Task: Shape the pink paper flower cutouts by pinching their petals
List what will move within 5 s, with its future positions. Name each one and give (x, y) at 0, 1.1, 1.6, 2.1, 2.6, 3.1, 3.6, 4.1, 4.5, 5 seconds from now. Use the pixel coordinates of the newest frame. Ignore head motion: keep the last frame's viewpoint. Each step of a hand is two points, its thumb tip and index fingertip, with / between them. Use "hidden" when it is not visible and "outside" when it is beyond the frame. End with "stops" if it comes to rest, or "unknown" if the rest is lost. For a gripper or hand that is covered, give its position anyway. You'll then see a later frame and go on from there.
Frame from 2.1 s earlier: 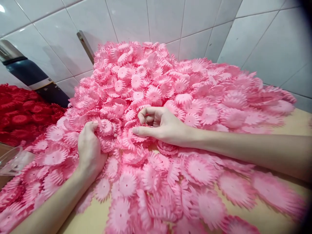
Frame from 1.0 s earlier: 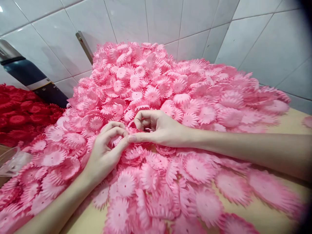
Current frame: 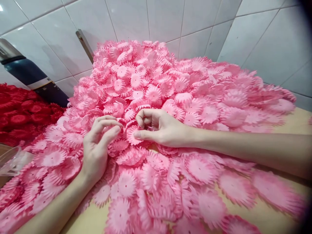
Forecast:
pink paper flower cutout: hidden (102, 126) (128, 132) (130, 132) hidden hidden hidden hidden hidden hidden
pink paper flower cutout: hidden hidden hidden hidden (106, 127) (127, 133) (130, 132) hidden hidden hidden
pink paper flower cutout: hidden hidden hidden hidden hidden hidden hidden hidden (123, 127) (130, 130)
left hand: (118, 128)/(120, 130) (100, 125)/(103, 129) (131, 136)/(131, 141) (136, 141)/(136, 140) (106, 127)/(101, 132) (134, 138)/(133, 140) (134, 140)/(136, 141) unknown

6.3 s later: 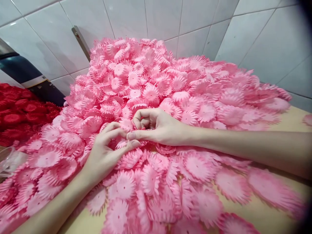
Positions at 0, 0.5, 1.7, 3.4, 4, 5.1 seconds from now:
pink paper flower cutout: (124, 130) (119, 135) (116, 135) hidden hidden hidden
left hand: (138, 141)/(131, 143) (130, 135)/(128, 138) (131, 132)/(125, 140) (114, 128)/(104, 118) (136, 138)/(131, 140) unknown
right hand: (129, 145)/(141, 131) (128, 142)/(140, 129) (130, 137)/(136, 128) (134, 144)/(140, 132) (133, 140)/(143, 129) (136, 138)/(142, 128)

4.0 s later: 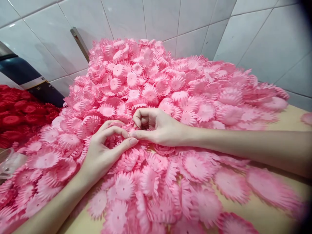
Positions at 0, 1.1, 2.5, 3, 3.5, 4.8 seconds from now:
right hand: (132, 140)/(142, 129) (135, 138)/(141, 129) (129, 143)/(136, 129) (130, 145)/(137, 132) (129, 143)/(139, 129) (129, 140)/(134, 128)

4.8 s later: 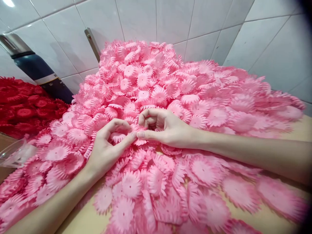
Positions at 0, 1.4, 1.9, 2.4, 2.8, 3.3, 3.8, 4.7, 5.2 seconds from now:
pink paper flower cutout: hidden hidden hidden (112, 119) (131, 128) (133, 131) hidden hidden hidden
left hand: (136, 133)/(131, 133) (131, 132)/(130, 137) (132, 128)/(132, 134) (117, 122)/(109, 115) (136, 134)/(136, 136) (143, 143)/(140, 142) (138, 138)/(139, 139) (136, 136)/(135, 136) (134, 134)/(132, 138)
right hand: (136, 139)/(142, 127) (138, 135)/(143, 123) (137, 133)/(142, 123) (137, 137)/(136, 128) (136, 140)/(142, 129) (134, 143)/(142, 135) (135, 141)/(139, 132) (134, 136)/(138, 128) (135, 135)/(138, 126)

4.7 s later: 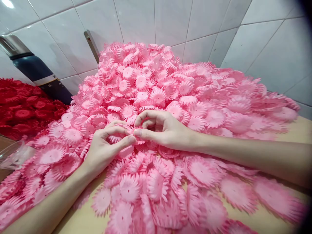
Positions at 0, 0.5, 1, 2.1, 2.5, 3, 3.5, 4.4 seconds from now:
left hand: (135, 137)/(134, 138) (133, 135)/(132, 140) (124, 130)/(125, 134) (136, 135)/(132, 138) (111, 118)/(109, 124) (134, 135)/(134, 138) (139, 138)/(138, 138) (137, 138)/(137, 141)

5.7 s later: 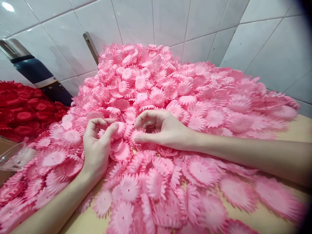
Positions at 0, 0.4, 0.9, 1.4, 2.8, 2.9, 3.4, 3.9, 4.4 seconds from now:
stack of pink flower cutouts: (138, 136) (136, 136) (136, 133) (133, 132) (132, 131) (130, 131) (137, 134) (134, 133) (131, 133)
pink paper flower cutout: (117, 129) (122, 128) (125, 127) (126, 129) hidden hidden hidden hidden hidden
left hand: (114, 123)/(105, 126) (130, 137)/(133, 140) (141, 142)/(136, 139) (142, 144)/(140, 141) (143, 146)/(143, 141) (142, 144)/(140, 139) (136, 138)/(134, 135) (140, 144)/(139, 140) (137, 140)/(138, 140)
right hand: (135, 143)/(137, 130) (135, 139)/(138, 129) (135, 136)/(138, 127) (135, 136)/(138, 129) (133, 141)/(136, 131) (133, 138)/(134, 131) (135, 134)/(136, 127) (134, 137)/(139, 128) (132, 139)/(137, 136)

